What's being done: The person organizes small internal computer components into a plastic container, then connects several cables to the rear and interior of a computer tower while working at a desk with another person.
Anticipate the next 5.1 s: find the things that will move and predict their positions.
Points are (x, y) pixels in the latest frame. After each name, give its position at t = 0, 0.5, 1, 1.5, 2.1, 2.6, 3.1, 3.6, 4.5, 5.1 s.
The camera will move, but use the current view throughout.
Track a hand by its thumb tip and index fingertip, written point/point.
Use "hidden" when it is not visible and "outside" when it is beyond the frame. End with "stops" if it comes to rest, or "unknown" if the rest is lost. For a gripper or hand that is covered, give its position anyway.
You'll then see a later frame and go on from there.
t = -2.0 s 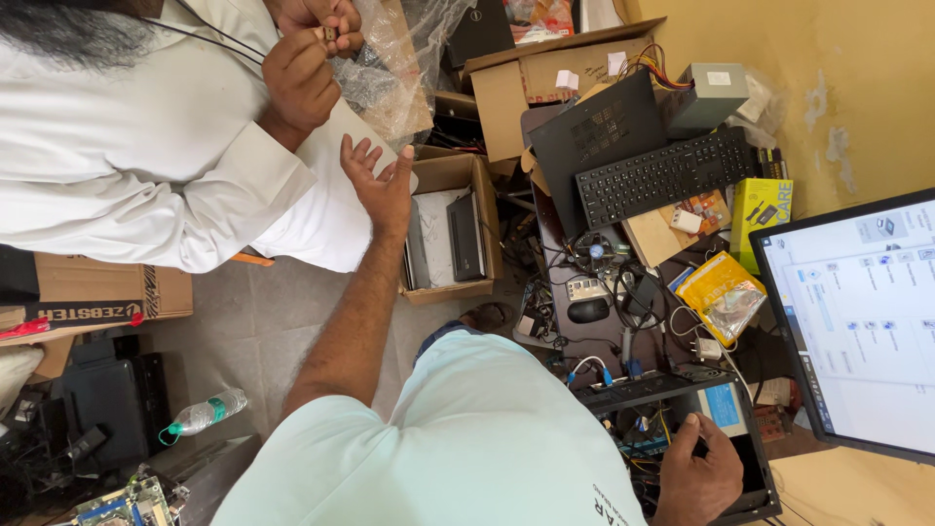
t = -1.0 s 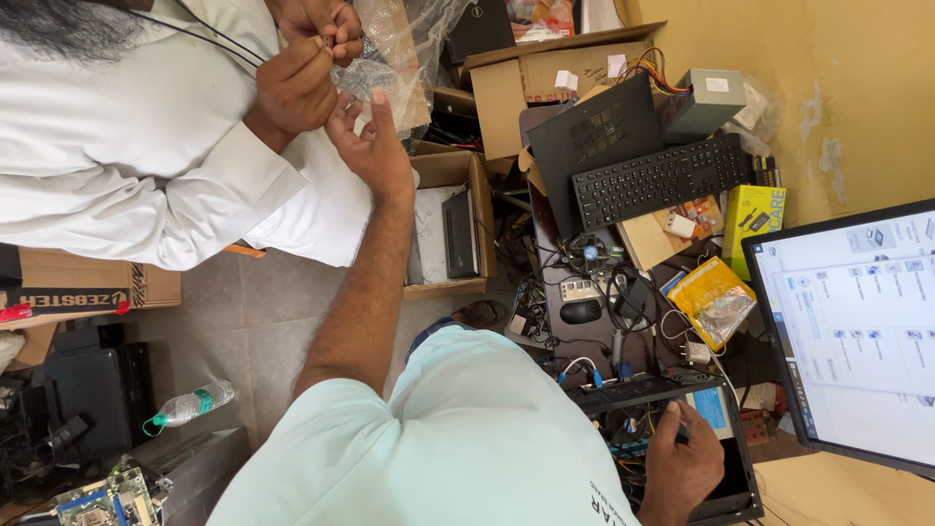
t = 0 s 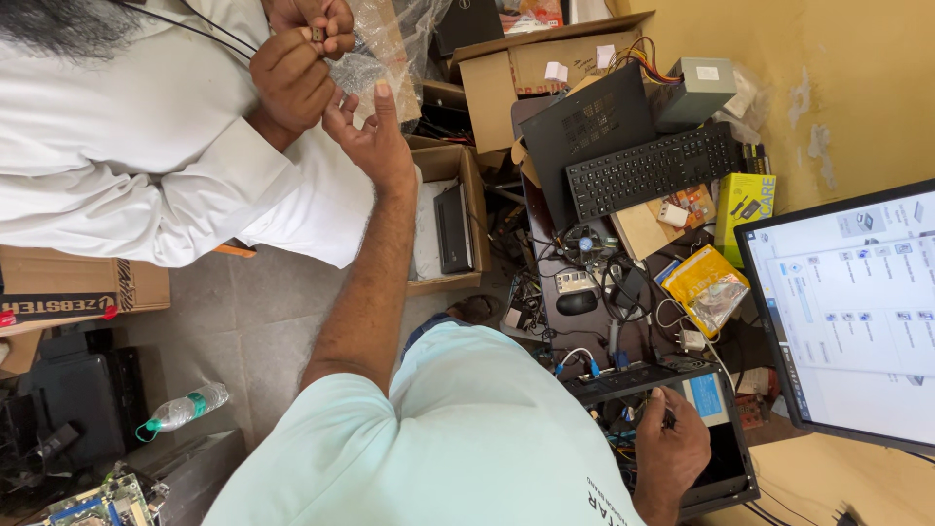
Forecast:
left hand: (383, 92)/(341, 87) (376, 92)/(341, 85) (382, 96)/(351, 87) (427, 147)/(421, 149) (517, 364)/(514, 335) (522, 366)/(522, 337) (492, 332)/(476, 303) (518, 367)/(511, 339) (516, 367)/(516, 340) (522, 374)/(521, 347)
right hand: (656, 392)/(663, 392) (650, 391)/(657, 391) (652, 388)/(659, 387) (648, 389)/(655, 386) (643, 406)/(648, 407) (664, 433)/(668, 435) (670, 433)/(691, 428) (634, 399)/(654, 389) (561, 337)/(589, 319) (570, 341)/(586, 327)

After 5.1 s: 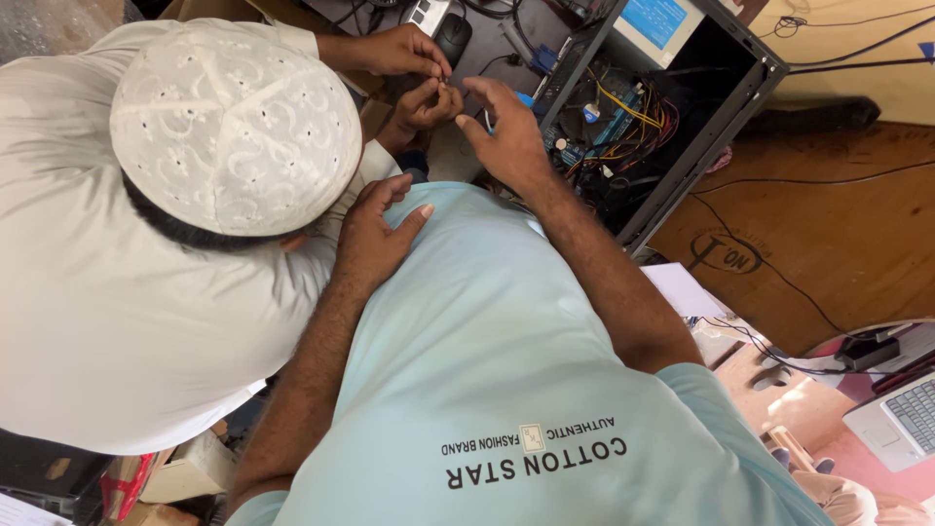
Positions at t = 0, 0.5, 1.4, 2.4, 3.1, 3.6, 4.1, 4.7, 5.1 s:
open black computer tower: (653, 99) (653, 99) (624, 104) (627, 112) (625, 123) (621, 121) (619, 122) (616, 115) (641, 93)
left hand: (429, 212)/(411, 178) (435, 218)/(419, 184) (441, 225)/(424, 192) (449, 206)/(430, 182) (451, 207)/(433, 182) (463, 204)/(443, 179) (466, 208)/(445, 183) (467, 214)/(447, 186) (475, 231)/(460, 197)
right hand: (462, 120)/(471, 84) (609, 143)/(613, 131) (690, 158)/(740, 158) (694, 165)/(717, 160) (692, 174)/(708, 165) (689, 175)/(704, 166) (687, 176)/(701, 166) (683, 170)/(699, 160) (546, 62)/(545, 43)

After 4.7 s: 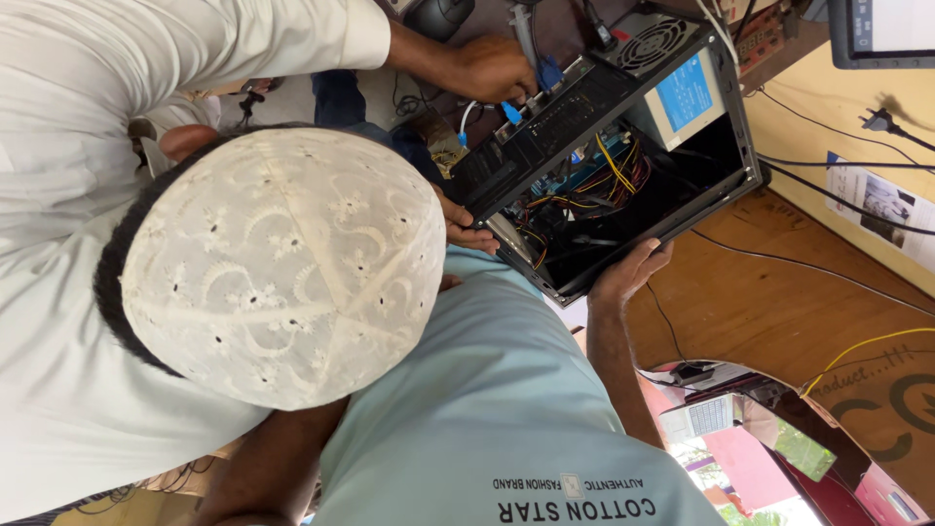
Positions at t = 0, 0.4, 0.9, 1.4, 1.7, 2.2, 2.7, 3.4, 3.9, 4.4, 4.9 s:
open black computer tower: (608, 153) (646, 147) stops
tiny USB adapter: hidden hidden hidden hidden (598, 150) (671, 292) (659, 291) (655, 287) (656, 277) (654, 264) (646, 263)
left hand: (456, 232)/(440, 193) (460, 252)/(451, 210) (437, 248)/(424, 213) (470, 191)/(460, 174) (576, 207)/(587, 166) (660, 280)/(654, 281) (653, 268)/(636, 287) (649, 263)/(634, 281) (644, 255)/(633, 267) (640, 256)/(642, 247) (644, 239)/(654, 237)
right hand: (657, 242)/(667, 230) (597, 130)/(604, 112) (559, 65)/(551, 50) (536, 93)/(543, 54) (605, 168)/(605, 147) (667, 324)/(704, 304) (651, 303)/(692, 293) (646, 298)/(685, 288) (658, 305)/(692, 294) (652, 292)/(677, 287) (645, 288)/(679, 276)

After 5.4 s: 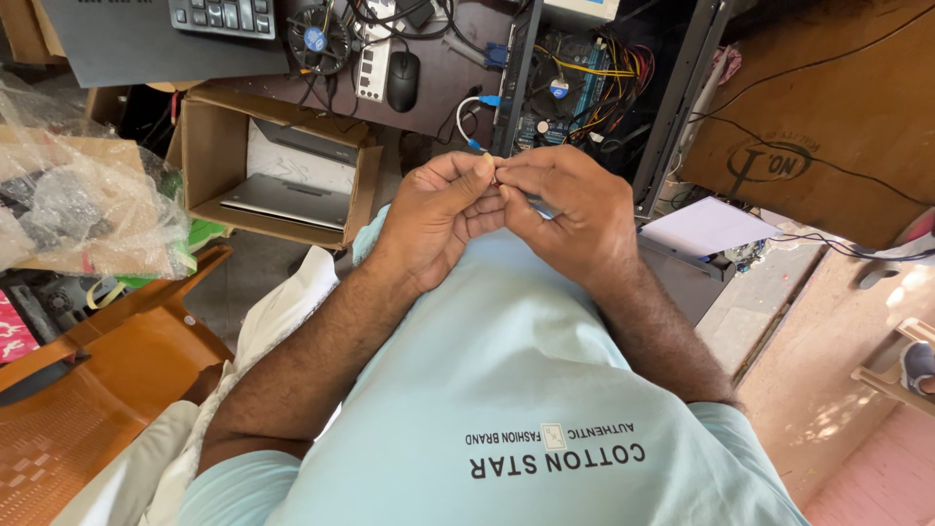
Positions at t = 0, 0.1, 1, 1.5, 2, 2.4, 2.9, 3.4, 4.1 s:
open black computer tower: (606, 70) (606, 70) (606, 70) (606, 70) (606, 70) (606, 70) (606, 70) (606, 70) (626, 124)
tiny USB adapter: (495, 171) (499, 177) (499, 183) (491, 180) (488, 177) (492, 167) (646, 137) (750, 117) (745, 113)
left hand: (479, 162)/(498, 169) (483, 163)/(497, 169) (493, 172)/(502, 172) (479, 163)/(495, 177) (475, 160)/(491, 179) (488, 166)/(504, 179) (597, 79)/(594, 64) (663, 35)/outside (679, 42)/outside
right hand: (507, 189)/(507, 171) (510, 186)/(508, 169) (502, 188)/(505, 179) (512, 193)/(502, 173) (512, 192)/(497, 170) (505, 198)/(490, 168) (747, 153)/(758, 139) (753, 124)/(764, 112) (743, 117)/(747, 119)

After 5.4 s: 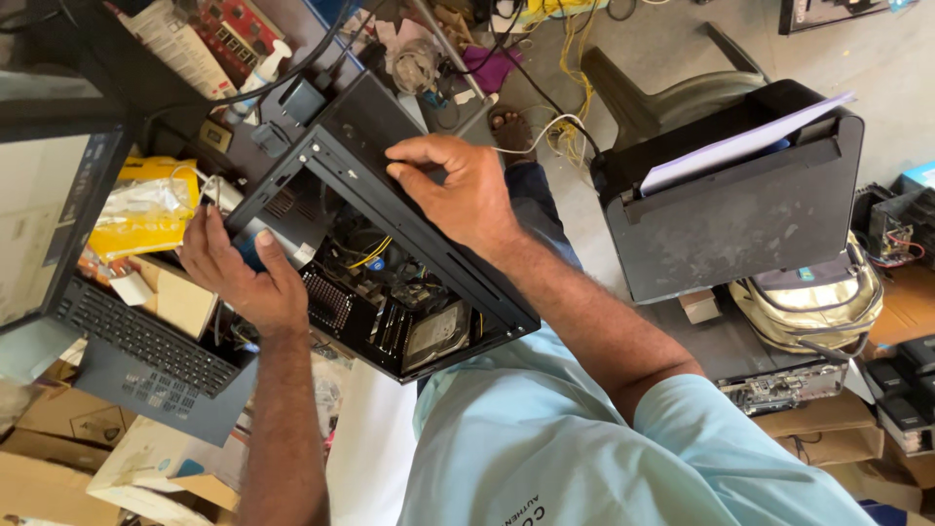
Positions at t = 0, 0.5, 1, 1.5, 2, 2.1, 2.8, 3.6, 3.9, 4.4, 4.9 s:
open black computer tower: (383, 226) (383, 236) (379, 235) (383, 239) (383, 240) (384, 240) (380, 238) (389, 253) (379, 266) (329, 285) (329, 285)
tiny USB adapter: (392, 161) (405, 152) (393, 170) (395, 178) (390, 179) (391, 180) (385, 180) (401, 184) (400, 181) (374, 333) (351, 472)
left hand: (263, 230)/(211, 206) (260, 239)/(212, 217) (257, 235)/(207, 213) (260, 241)/(210, 217) (258, 244)/(206, 221) (258, 245)/(206, 222) (258, 249)/(204, 230) (275, 252)/(219, 234) (265, 257)/(207, 242) (342, 420)/(311, 397) (337, 498)/(335, 485)
right hand: (397, 169)/(395, 153) (410, 162)/(405, 135) (402, 171)/(399, 167) (405, 179)/(407, 169) (399, 178)/(403, 166) (399, 179)/(402, 166) (394, 184)/(394, 170) (408, 183)/(407, 176) (413, 181)/(410, 173) (440, 310)/(434, 304) (370, 462)/(361, 452)

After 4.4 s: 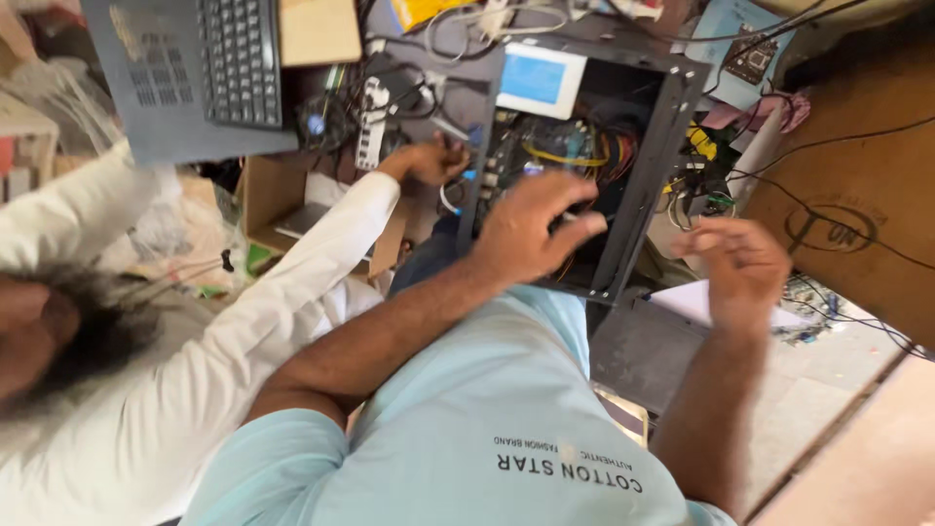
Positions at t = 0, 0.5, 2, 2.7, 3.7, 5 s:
tiny USB adapter: (617, 203) (504, 265) hidden hidden hidden hidden
left hand: (591, 223)/(583, 188) (491, 268)/(491, 260) (394, 284)/(404, 281) (427, 214)/(434, 203) outside (403, 50)/(386, 77)
right hand: (697, 232)/(698, 225) (510, 275)/(514, 261) (524, 298)/(523, 286) (530, 274)/(529, 262) (567, 274)/(574, 268) (520, 248)/(531, 231)

